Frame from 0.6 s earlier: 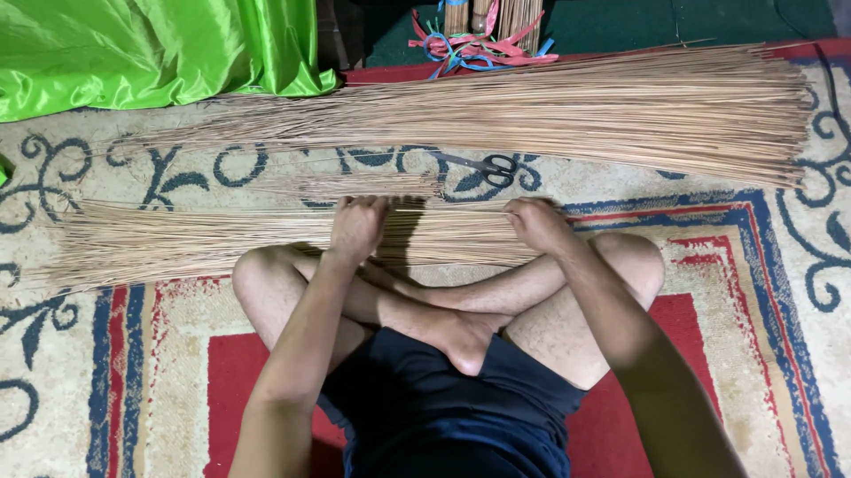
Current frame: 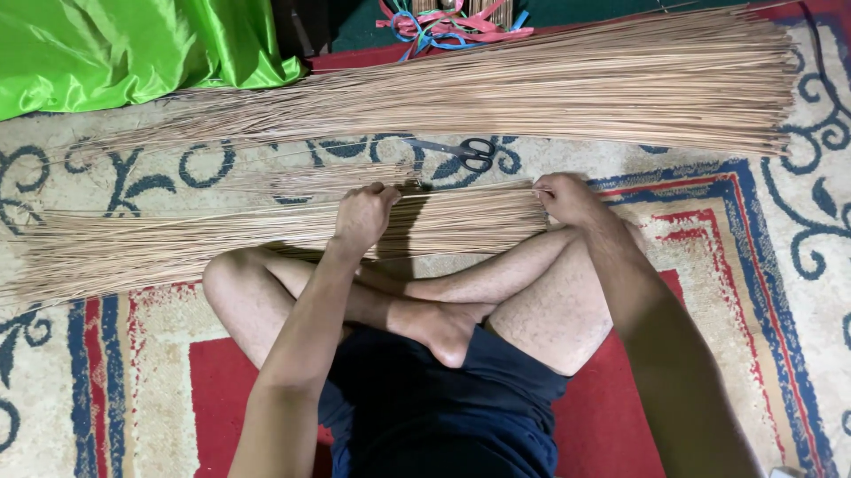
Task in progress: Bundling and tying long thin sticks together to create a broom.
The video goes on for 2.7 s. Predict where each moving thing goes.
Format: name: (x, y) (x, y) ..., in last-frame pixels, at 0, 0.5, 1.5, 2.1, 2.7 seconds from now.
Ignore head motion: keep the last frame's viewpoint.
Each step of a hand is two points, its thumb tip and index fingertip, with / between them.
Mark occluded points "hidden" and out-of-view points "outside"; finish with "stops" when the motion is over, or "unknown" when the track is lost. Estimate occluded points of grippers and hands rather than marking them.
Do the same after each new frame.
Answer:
small bunch of thin sticks: (332, 203) (337, 205) (375, 192) (379, 186) (397, 182)
left hand: (395, 198)/(393, 202) (398, 215)/(395, 217) (364, 196)/(369, 195) (368, 190)/(371, 193) (387, 187)/(388, 196)
right hand: (537, 195)/(532, 190) (534, 211)/(530, 210) (535, 162)/(548, 146) (546, 161)/(555, 149) (558, 162)/(584, 153)

